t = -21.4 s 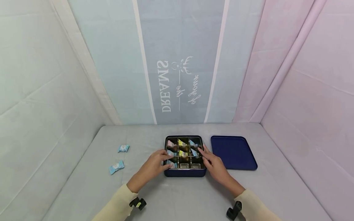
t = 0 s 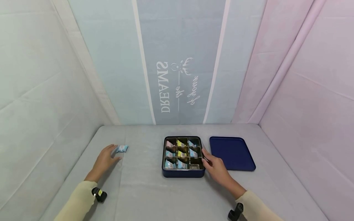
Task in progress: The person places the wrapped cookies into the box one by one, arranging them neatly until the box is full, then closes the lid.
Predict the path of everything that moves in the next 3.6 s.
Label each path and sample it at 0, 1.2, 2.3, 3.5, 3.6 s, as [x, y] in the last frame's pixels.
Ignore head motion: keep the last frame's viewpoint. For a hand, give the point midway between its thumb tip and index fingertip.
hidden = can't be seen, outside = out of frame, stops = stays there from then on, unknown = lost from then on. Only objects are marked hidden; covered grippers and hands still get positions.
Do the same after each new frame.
light blue wrapped cookie: [122, 149] [123, 150] [130, 151] [144, 154] [146, 154]
left hand: [119, 153] [123, 153] [128, 153] [143, 156] [145, 156]

